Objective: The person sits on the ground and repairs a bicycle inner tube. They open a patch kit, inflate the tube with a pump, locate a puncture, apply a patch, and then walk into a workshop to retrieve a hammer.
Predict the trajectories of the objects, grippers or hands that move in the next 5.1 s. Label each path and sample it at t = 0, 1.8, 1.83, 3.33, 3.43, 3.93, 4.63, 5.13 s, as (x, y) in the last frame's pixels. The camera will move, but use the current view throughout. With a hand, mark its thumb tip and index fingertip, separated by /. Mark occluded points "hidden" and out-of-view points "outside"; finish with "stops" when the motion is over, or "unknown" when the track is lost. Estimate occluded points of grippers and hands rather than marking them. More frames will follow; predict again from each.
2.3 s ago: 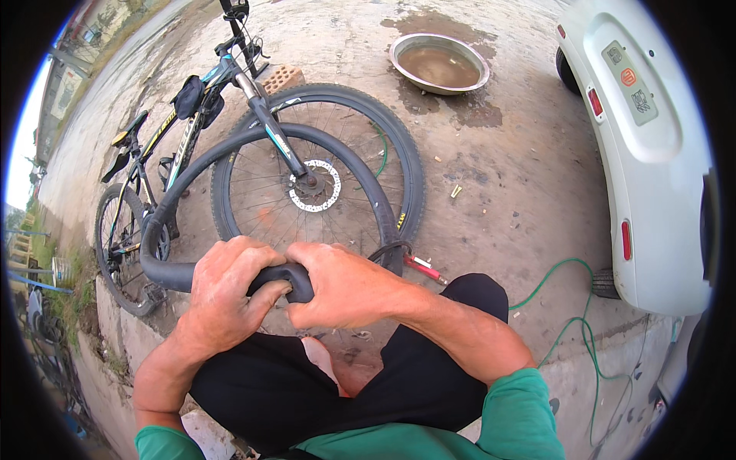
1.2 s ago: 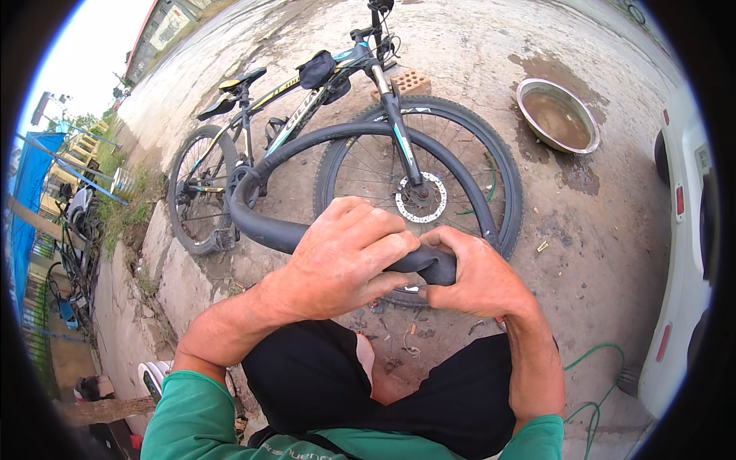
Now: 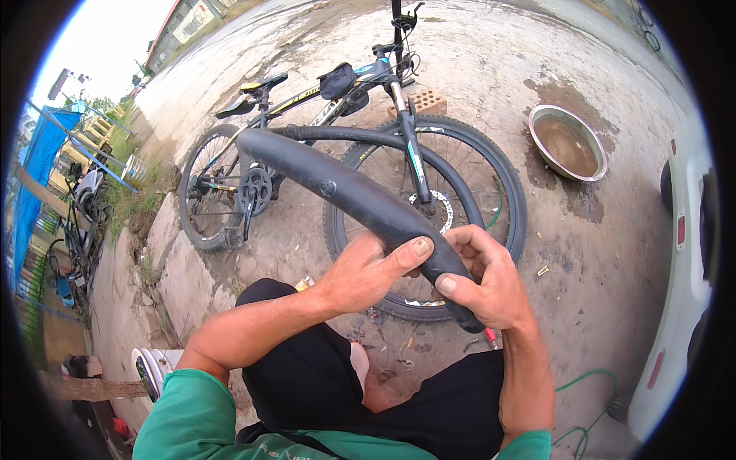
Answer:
black bicycle inner tube: (391, 219) (384, 239) (387, 240) (386, 268) (385, 268) (383, 267) (378, 266) (387, 272)
left hand: (427, 245)/(429, 242) (368, 201)/(380, 216) (368, 198)/(378, 214) (375, 192)/(375, 197) (373, 193)/(374, 197) (371, 193)/(372, 200) (369, 194)/(369, 201) (374, 198)/(380, 206)
right hand: (439, 281)/(440, 250) (414, 270)/(421, 253) (420, 273)/(426, 256) (482, 446)/(486, 447) (483, 443)/(486, 444) (488, 437)/(489, 439) (473, 418)/(475, 419) (457, 396)/(460, 394)

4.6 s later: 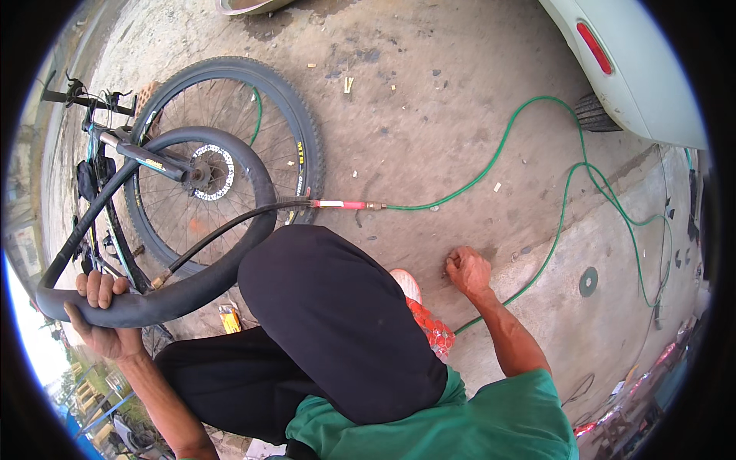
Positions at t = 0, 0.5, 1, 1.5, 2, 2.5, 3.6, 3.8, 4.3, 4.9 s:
black bicycle inner tube: (138, 309) (137, 311) (111, 312) (89, 315) (81, 305) (85, 315) (84, 306) (87, 297) (89, 294) (94, 288)
thin metal wire: hidden hidden hidden hidden (113, 246) (81, 278) (71, 261) (75, 248) (105, 216) (119, 206)
left hand: (68, 304)/(82, 296) (67, 306)/(81, 294) (65, 304)/(85, 290) (74, 306)/(91, 290) (85, 303)/(98, 286) (91, 332)/(111, 285) (84, 315)/(108, 272) (89, 310)/(111, 262) (86, 302)/(111, 248) (91, 293)/(115, 244)
right hand: (452, 262)/(456, 260) (413, 261)/(414, 256) (506, 245)/(508, 252) (279, 184)/(288, 175) (143, 318)/(145, 304) (155, 280)/(160, 251) (248, 99)/(265, 96) (165, 127)/(154, 96) (156, 295)/(163, 280) (154, 261)/(156, 254)

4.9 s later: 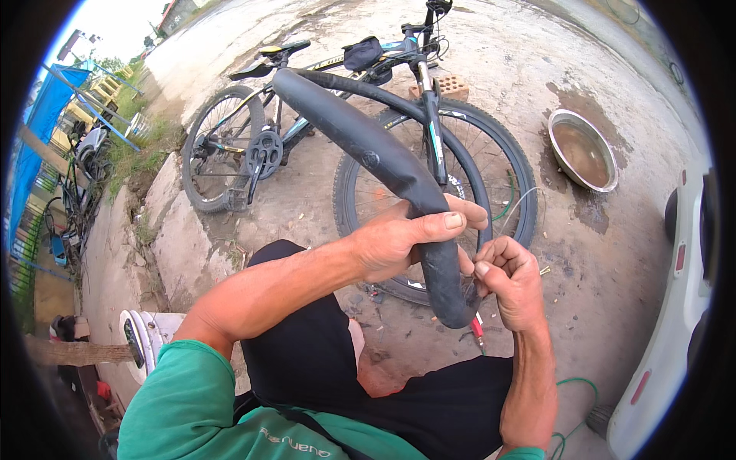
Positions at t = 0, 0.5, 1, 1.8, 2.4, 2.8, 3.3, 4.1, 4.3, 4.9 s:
black bicycle inner tube: (420, 190) (426, 211) (428, 223) (424, 229) (423, 207) (424, 192) (424, 215) (431, 206) stops
thin metal wire: (508, 215) (500, 258) (511, 250) (516, 260) (507, 273) (517, 283) (525, 309) (538, 302) stops
left hand: (457, 217)/(478, 217) (470, 259)/(469, 256) (467, 285)/(465, 283) (457, 290)/(452, 285) (469, 241)/(463, 253) (478, 211)/(465, 243) (465, 273)/(460, 260) (468, 220)/(468, 243) stops
right hand: (479, 264)/(481, 261) (509, 248)/(509, 244) (489, 270)/(486, 260) (475, 294)/(476, 287) (500, 277)/(505, 270) (448, 324)/(456, 313) (455, 322)/(466, 312) (486, 304)/(502, 292) (488, 302)/(503, 290) (486, 297)/(504, 290)

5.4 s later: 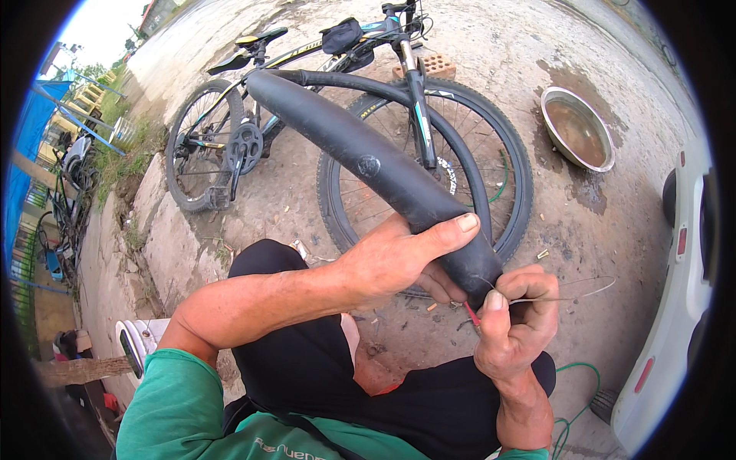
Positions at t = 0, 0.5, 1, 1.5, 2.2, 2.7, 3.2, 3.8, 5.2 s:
black bicycle inner tube: (419, 201) (418, 200) (417, 200) (420, 204) (412, 200) (360, 247) (349, 296) (330, 299) (330, 299)
thin metal wire: (550, 299) (551, 299) (548, 292) (542, 277) (494, 248) (466, 267) (426, 290) hidden hidden
left hand: (469, 218)/(471, 244) (468, 215)/(470, 247) (468, 215)/(472, 249) (474, 224)/(473, 248) (456, 213)/(456, 240) (402, 343)/(388, 346) (382, 384)/(383, 359) (345, 338)/(364, 334) unknown
right hand: (490, 296)/(508, 289) (486, 293)/(503, 288) (481, 288)/(497, 284) (479, 286)/(489, 283) (481, 283)/(496, 268) (456, 299)/(462, 274) (398, 326)/(404, 305) (436, 351)/(445, 325) (151, 419)/(156, 419)

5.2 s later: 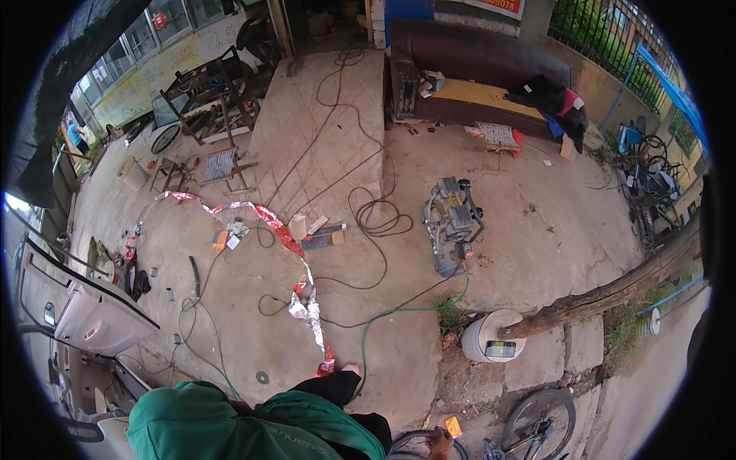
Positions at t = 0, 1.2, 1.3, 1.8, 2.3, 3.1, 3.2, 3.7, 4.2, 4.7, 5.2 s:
left hand: (261, 408)/(261, 409) (299, 363)/(301, 369) (291, 349)/(293, 356) (281, 289)/(284, 298) (267, 220)/(269, 231) (246, 149)/(246, 158) (247, 144)/(247, 153) (245, 104)/(244, 112) (248, 84)/(246, 91) (261, 50)/(261, 54) (279, 25)/(278, 28)
right hand: (434, 430)/(432, 432) (431, 294)/(428, 294) (422, 281)/(421, 280) (400, 223)/(402, 227) (380, 146)/(381, 149) (328, 106)/(329, 108) (328, 102)/(329, 105) (331, 61)/(331, 63) (328, 53)/(329, 52) (332, 55)/(332, 56) (343, 9)/(344, 11)

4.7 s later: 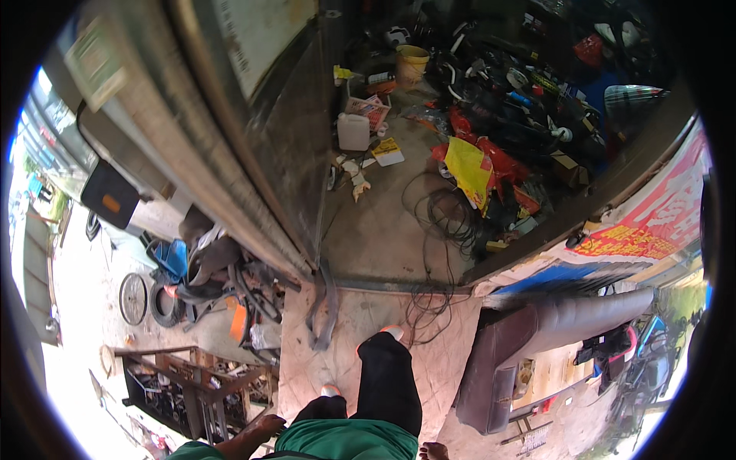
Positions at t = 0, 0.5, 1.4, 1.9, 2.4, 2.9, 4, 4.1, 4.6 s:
left hand: (285, 421)/(286, 424) (299, 337)/(299, 342) (343, 152)/(343, 156) (360, 108)/(360, 112) (371, 79)/(370, 83) (396, 43)/(395, 46) (447, 29)/(448, 31) (457, 22)/(457, 24) (476, 14)/(473, 9)
right hand: (422, 443)/(421, 444) (477, 314)/(474, 317) (483, 204)/(480, 209) (483, 148)/(483, 148) (485, 116)/(486, 115) (473, 101)/(471, 104) (496, 62)/(494, 62) (497, 56)/(495, 58) (489, 53)/(489, 55)

